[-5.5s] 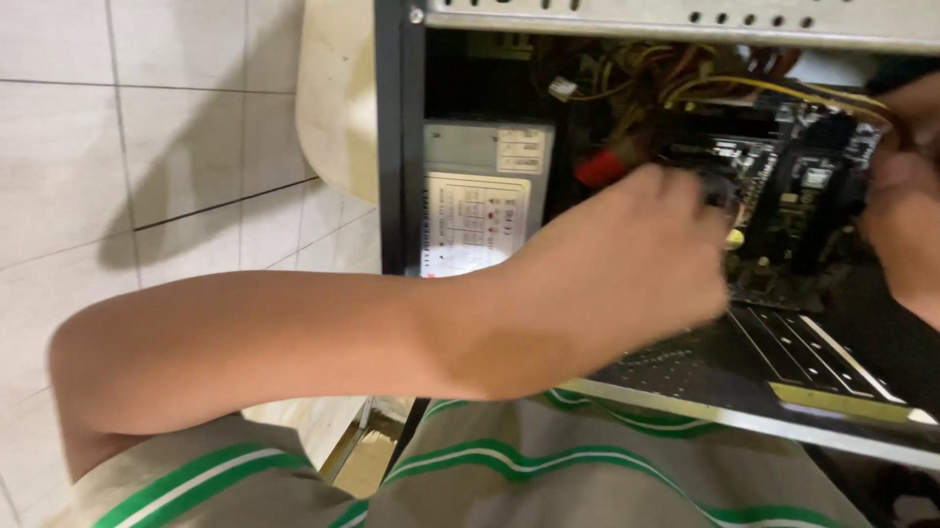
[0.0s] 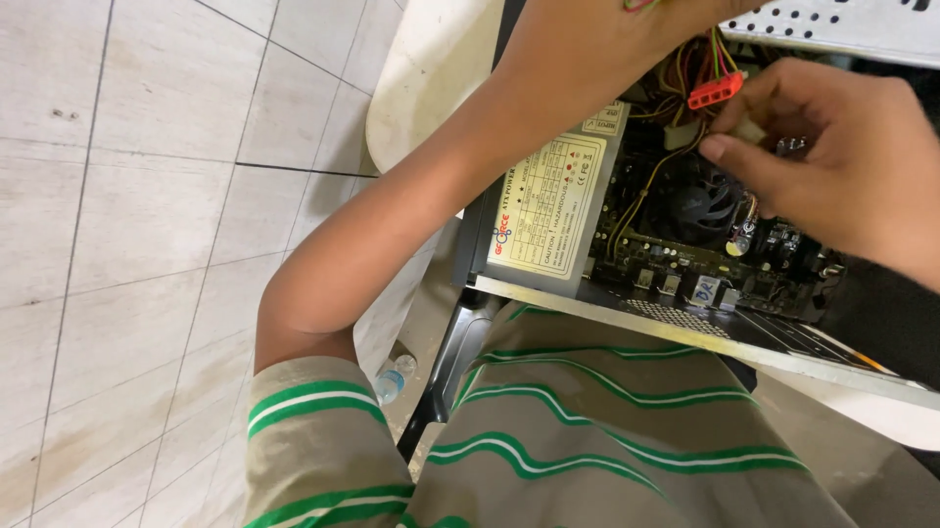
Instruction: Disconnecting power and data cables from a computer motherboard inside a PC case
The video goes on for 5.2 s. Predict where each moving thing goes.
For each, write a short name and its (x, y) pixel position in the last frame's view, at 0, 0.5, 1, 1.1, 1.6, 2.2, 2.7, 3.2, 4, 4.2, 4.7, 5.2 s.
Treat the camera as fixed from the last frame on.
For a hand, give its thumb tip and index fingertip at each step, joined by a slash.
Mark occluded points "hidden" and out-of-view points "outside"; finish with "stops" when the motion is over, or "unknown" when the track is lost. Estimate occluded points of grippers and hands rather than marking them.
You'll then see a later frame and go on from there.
bundle of multicolored power cables with red and black connectors: (705, 70) (698, 67) (689, 62) (687, 67) (708, 50) (711, 125) (709, 104) (693, 136) (716, 121) (721, 120) (713, 130) (740, 72)
right hand: (706, 145)/(728, 142) (704, 148)/(686, 107) (668, 134)/(668, 123) (681, 127)/(673, 116) (744, 81)/outside (910, 161)/(862, 149) (861, 117)/(835, 114) (845, 164)/(812, 138) (831, 179)/(807, 178) outside/(864, 208) (919, 180)/(884, 190) unknown

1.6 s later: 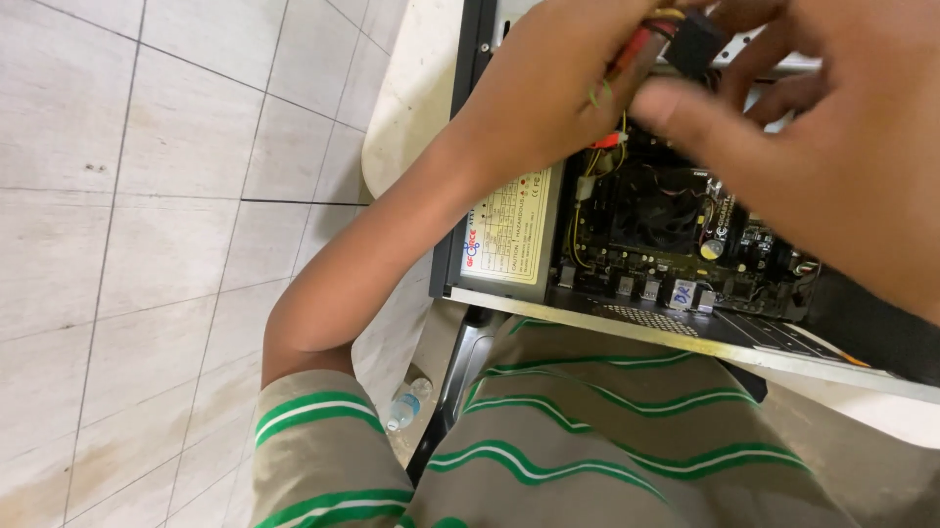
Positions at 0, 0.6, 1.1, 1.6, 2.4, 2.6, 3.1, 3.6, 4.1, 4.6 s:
bundle of multicolored power cables with red and black connectors: (624, 73) (653, 137) (643, 118) (633, 148) (654, 133) (657, 131) (653, 140) (662, 89) (630, 47) (631, 40)
left hand: (659, 42)/(694, 10) (648, 170)/(685, 94) (596, 117)/(651, 82) (677, 126)/(684, 85) (668, 80)/(711, 73) (666, 89)/(714, 76) (680, 65)/(706, 77) (618, 91)/(693, 40) (626, 15)/(685, 20) (683, 40)/outside
right hand: (655, 97)/outside (842, 156)/(799, 149) (779, 120)/(758, 119) (778, 163)/(747, 142) (768, 178)/(749, 178) (865, 198)/(801, 202) (850, 173)/(828, 185) unknown

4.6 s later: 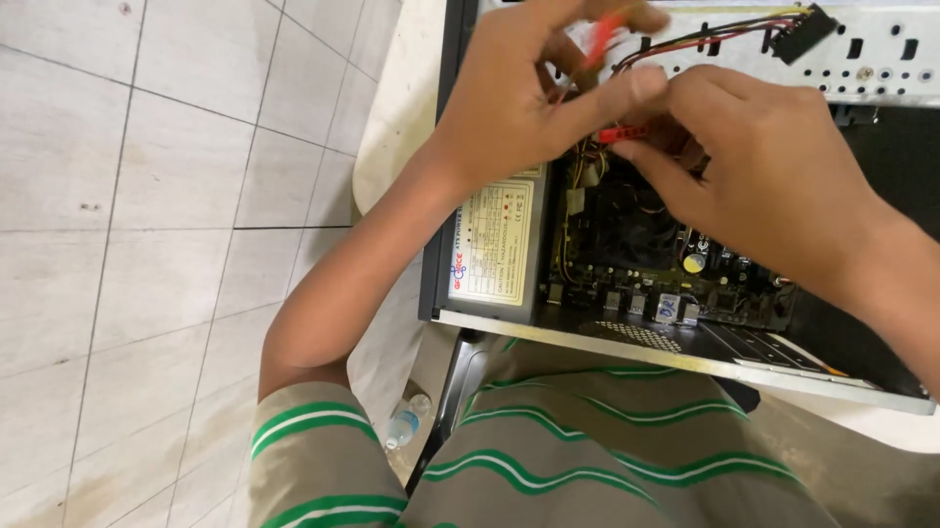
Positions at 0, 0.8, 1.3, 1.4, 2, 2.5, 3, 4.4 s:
bundle of multicolored power cables with red and black connectors: (602, 81) (623, 66) (707, 94) (708, 96) (703, 118) (703, 117) (701, 118) (685, 128)
left hand: (646, 85)/(651, 17) (644, 120)/(673, 3) (646, 45)/(648, 32) (646, 47)/(645, 51) (599, 201)/(557, 182) (616, 175)/(604, 174) (621, 158)/(609, 176) (608, 126)/(597, 128)
right hand: (629, 153)/(650, 131) (590, 210)/(638, 191) (695, 174)/(708, 203) (695, 171)/(718, 194) (705, 164)/(745, 189) (698, 165)/(745, 193) (696, 163)/(745, 192) (659, 186)/(637, 126)

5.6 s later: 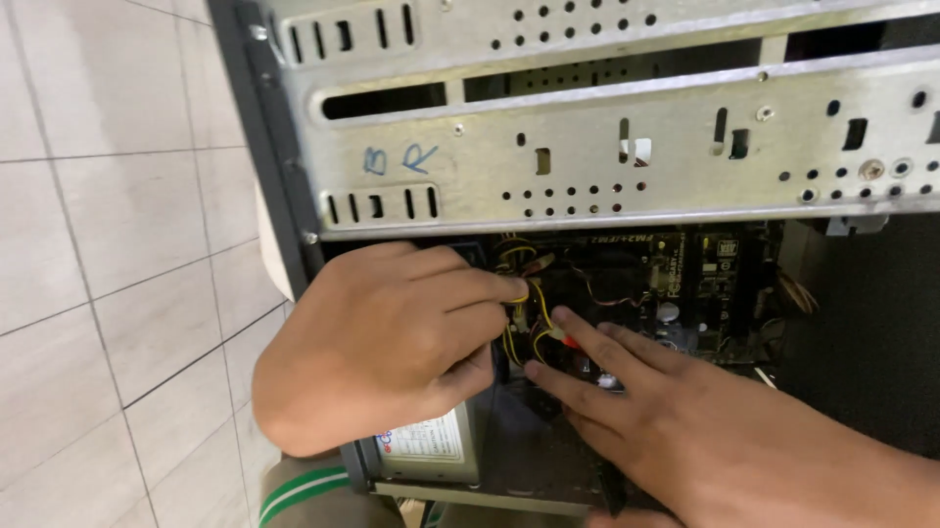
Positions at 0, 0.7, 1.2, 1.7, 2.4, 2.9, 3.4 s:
bundle of multicolored power cables with red and black connectors: (540, 315) (605, 299) (623, 283) (638, 270) (709, 346) (709, 335) (657, 424)
left hand: (497, 341)/(498, 326) (508, 309)/(499, 323) unknown
right hand: outside/(554, 408) (636, 360)/(655, 355) unknown

